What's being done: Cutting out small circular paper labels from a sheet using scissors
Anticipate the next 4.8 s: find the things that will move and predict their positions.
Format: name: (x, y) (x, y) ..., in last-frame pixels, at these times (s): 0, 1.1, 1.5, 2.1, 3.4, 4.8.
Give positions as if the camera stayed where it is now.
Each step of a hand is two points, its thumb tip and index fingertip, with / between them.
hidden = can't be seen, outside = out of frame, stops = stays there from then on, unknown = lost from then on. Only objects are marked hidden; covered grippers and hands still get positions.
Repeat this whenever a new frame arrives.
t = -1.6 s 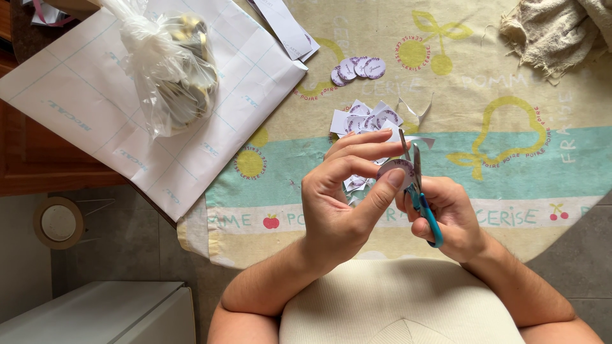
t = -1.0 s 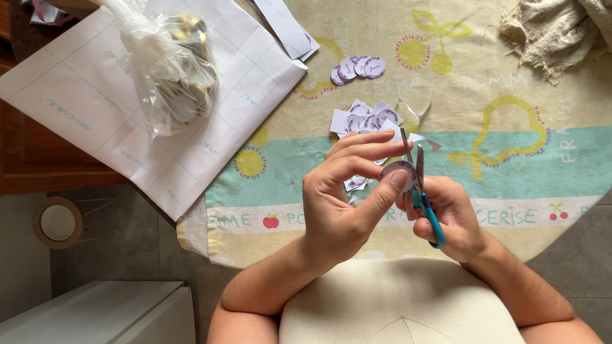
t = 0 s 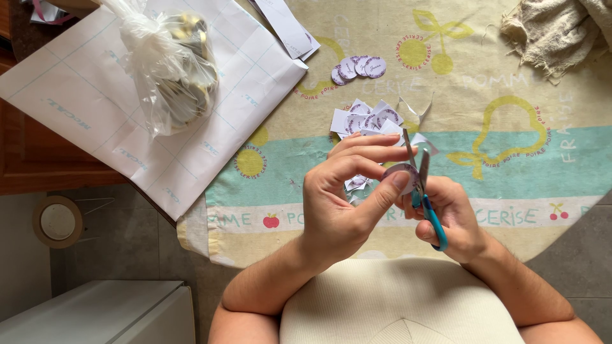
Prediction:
teal-handled scissors: (421, 192) (419, 191) (417, 189) (468, 163) (442, 91) (400, 175)
round purple-printed paper label: (401, 178) (398, 179) (397, 177) (415, 168) (380, 67) (380, 67)
left hand: (405, 175)/(397, 187) (405, 176)/(392, 190) (404, 174)/(391, 188) (418, 176)/(414, 178) (367, 151)/(372, 128) (386, 155)/(385, 169)
right hand: (423, 227)/(414, 216) (421, 227)/(417, 218) (420, 226)/(421, 219) (433, 188)/(433, 168) (428, 113)/(426, 119) (390, 205)/(375, 200)

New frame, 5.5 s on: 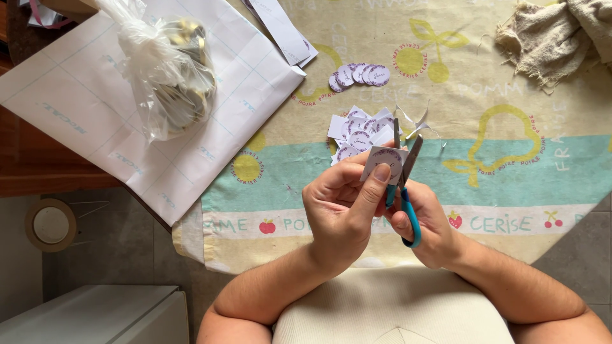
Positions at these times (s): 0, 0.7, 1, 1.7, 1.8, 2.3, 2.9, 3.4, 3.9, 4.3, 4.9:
teal-handled scissors: (402, 183) (403, 186) (402, 188) (403, 192) (403, 192) (401, 195) (402, 197) (403, 195) (401, 195) (400, 196) (403, 200)
square paper label with purple ring: (384, 165) (384, 169) (381, 170) (381, 174) (380, 175) (376, 179) (377, 183) (379, 178) (376, 179) (373, 180) (376, 186)
left hand: (385, 168)/(386, 184) (382, 176)/(381, 196) (380, 179)/(381, 193) (380, 182)/(376, 197) (382, 181)/(375, 197) (377, 185)/(371, 202) (378, 190)/(368, 204) (384, 187)/(379, 190) (379, 184)/(374, 199) (379, 184)/(372, 200) (382, 190)/(368, 209)
right hand: (393, 212)/(384, 217) (400, 220)/(387, 214) (399, 221)/(388, 219) (400, 226)/(393, 219) (401, 228)/(393, 221) (398, 232)/(394, 225) (402, 235)/(398, 227) (399, 232)/(393, 227) (401, 231)/(392, 220) (399, 233)/(397, 224) (405, 237)/(397, 226)

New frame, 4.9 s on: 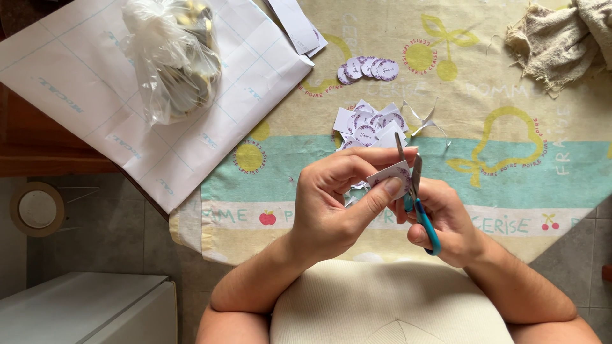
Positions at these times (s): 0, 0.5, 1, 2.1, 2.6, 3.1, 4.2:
square paper label with purple ring: (391, 179) (391, 179) (394, 173) (401, 171) (398, 173) (398, 176) (404, 175)
left hand: (397, 183)/(382, 201) (398, 185)/(382, 200) (402, 179)/(396, 193) (406, 171)/(398, 194) (404, 174)/(390, 199) (406, 178)/(394, 197) (413, 180)/(405, 191)
right hand: (416, 232)/(404, 222) (416, 232)/(411, 224) (404, 226)/(396, 218) (413, 219)/(396, 206) (414, 223)/(405, 214) (418, 227)/(413, 219) (425, 225)/(418, 218)

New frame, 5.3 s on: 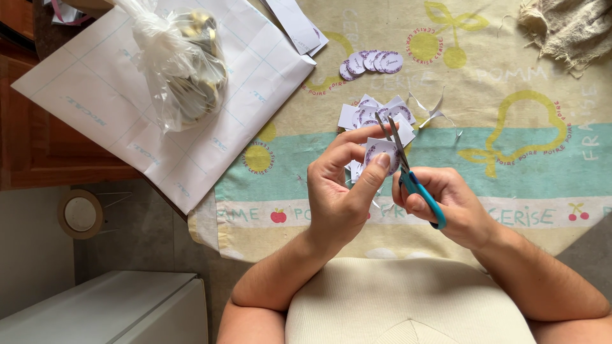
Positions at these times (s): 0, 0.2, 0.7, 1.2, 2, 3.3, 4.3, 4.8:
left hand: (386, 156)/(383, 174) (385, 155)/(382, 171) (382, 154)/(379, 172) (379, 154)/(377, 171) (375, 153)/(373, 171) (378, 154)/(376, 172) (383, 157)/(378, 176) (379, 154)/(370, 174)

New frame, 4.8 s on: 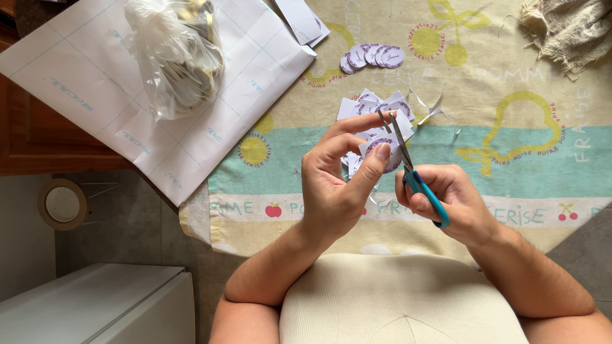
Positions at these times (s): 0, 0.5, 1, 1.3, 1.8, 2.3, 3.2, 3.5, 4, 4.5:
left hand: (385, 147)/(375, 167) (387, 150)/(373, 171) (384, 147)/(373, 171) (387, 149)/(373, 173) (385, 147)/(378, 170) (395, 158)/(390, 179) (390, 155)/(386, 173) (390, 155)/(387, 173) (388, 155)/(386, 169) (390, 158)/(383, 178)
right hand: (415, 199)/(416, 210) (417, 200)/(419, 209) (413, 202)/(421, 209) (415, 201)/(422, 208) (425, 205)/(404, 206) (414, 204)/(396, 201) (409, 202)/(399, 199) (408, 202)/(398, 199) (408, 202)/(407, 205) (412, 205)/(406, 204)

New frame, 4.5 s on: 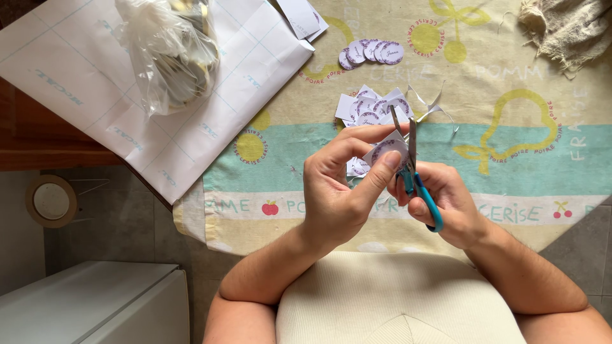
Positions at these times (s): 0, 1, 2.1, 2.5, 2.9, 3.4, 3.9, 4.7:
left hand: (393, 156)/(386, 176) (390, 154)/(392, 141) (390, 156)/(385, 174) (393, 158)/(391, 170) (391, 157)/(389, 183) (389, 157)/(383, 177) stops
right hand: (415, 203)/(407, 202) (406, 209)/(403, 213) (412, 210)/(414, 209) (412, 212)/(419, 210) (409, 211)/(400, 204) (409, 211)/(408, 207) (411, 212)/(412, 210) (409, 209)/(404, 208)

